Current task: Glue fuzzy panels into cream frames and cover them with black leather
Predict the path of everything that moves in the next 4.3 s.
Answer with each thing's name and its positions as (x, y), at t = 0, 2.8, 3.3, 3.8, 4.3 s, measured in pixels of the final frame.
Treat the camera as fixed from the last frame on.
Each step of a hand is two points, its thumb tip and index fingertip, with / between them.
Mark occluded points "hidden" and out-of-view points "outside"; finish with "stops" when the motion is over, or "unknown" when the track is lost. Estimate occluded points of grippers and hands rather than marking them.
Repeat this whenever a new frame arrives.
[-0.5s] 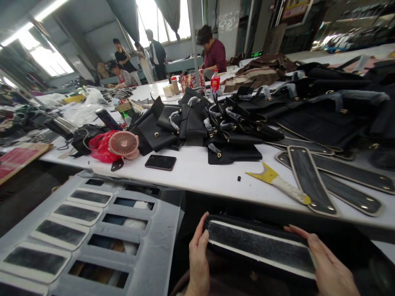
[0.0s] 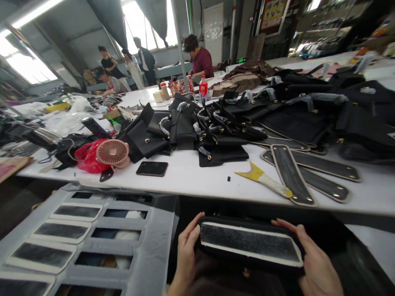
black bag with cream-edged fuzzy panel: (250, 244) (240, 239) (243, 243) (245, 231) (245, 231)
black leather cover with studs: hidden hidden outside (285, 290) (265, 262)
left hand: (198, 225)/(202, 215) (210, 227)/(210, 207) (211, 229)/(206, 205) unknown

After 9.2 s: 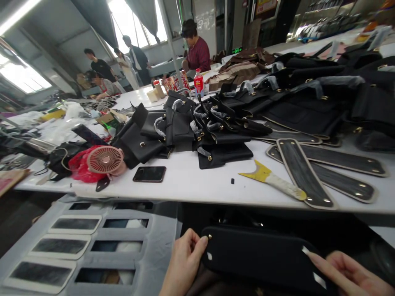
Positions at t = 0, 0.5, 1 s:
black bag with cream-edged fuzzy panel: (256, 232) (254, 254) (252, 280)
black leather cover with studs: (262, 257) (251, 251) (253, 255)

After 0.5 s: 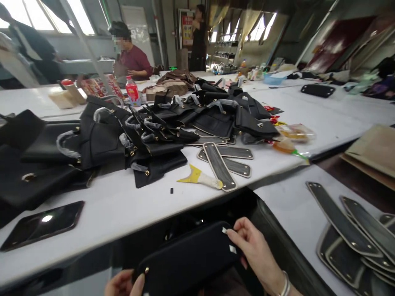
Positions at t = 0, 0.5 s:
black bag with cream-edged fuzzy panel: (191, 260) (190, 291)

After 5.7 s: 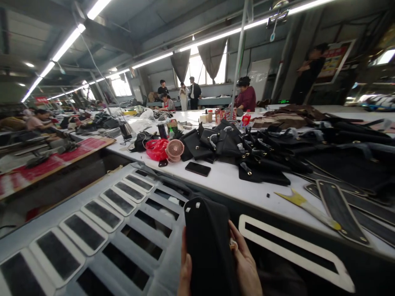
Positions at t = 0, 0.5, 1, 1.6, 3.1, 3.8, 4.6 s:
black bag with cream-edged fuzzy panel: (221, 234) (234, 244) (230, 228) (224, 210) (233, 216) (235, 218) (210, 239)
black leather cover with studs: (202, 251) (219, 249) (227, 250) (229, 246) (237, 251) (244, 253) (240, 248)
right hand: (230, 236)/(227, 222) (236, 250)/(235, 228) (237, 239)/(233, 249) (238, 222)/(235, 234) (248, 236)/(242, 246) (252, 228)/(250, 244) (248, 230)/(240, 221)

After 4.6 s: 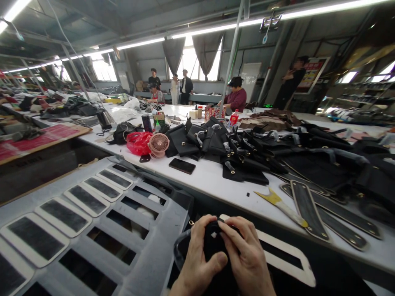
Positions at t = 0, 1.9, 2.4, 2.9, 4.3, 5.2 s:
black bag with cream-edged fuzzy panel: (185, 247) (180, 229) (169, 258) (181, 226) (190, 219) (198, 222)
black leather cover with studs: (216, 255) (164, 267) (193, 271) (176, 274) (193, 268) (204, 270)
left hand: (224, 254)/(213, 219) (141, 223)/(142, 217) (131, 271)/(132, 246) (164, 272)/(161, 250) (180, 249)/(181, 235) (194, 251)/(193, 234)

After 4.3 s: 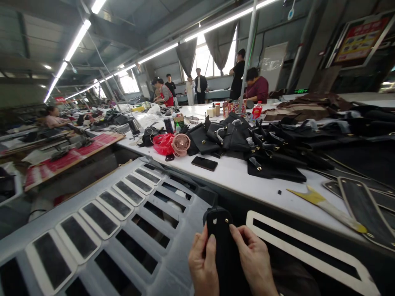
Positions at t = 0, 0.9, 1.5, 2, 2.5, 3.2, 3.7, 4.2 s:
black bag with cream-edged fuzzy panel: (217, 211) (226, 214) hidden hidden hidden (233, 230) hidden hidden
black leather cover with studs: (224, 255) (235, 258) (237, 259) (236, 259) (237, 262) (234, 270) (241, 275) (245, 274)
left hand: (211, 236)/(210, 225) (225, 239)/(222, 224) (222, 227)/(224, 215) unknown
right hand: (230, 228)/(232, 243) (240, 229)/(239, 215) (245, 219)/(237, 220) (246, 247)/(241, 240) (248, 239)/(244, 226) (240, 249)/(235, 256) (233, 228)/(230, 237) (235, 223)/(236, 233)

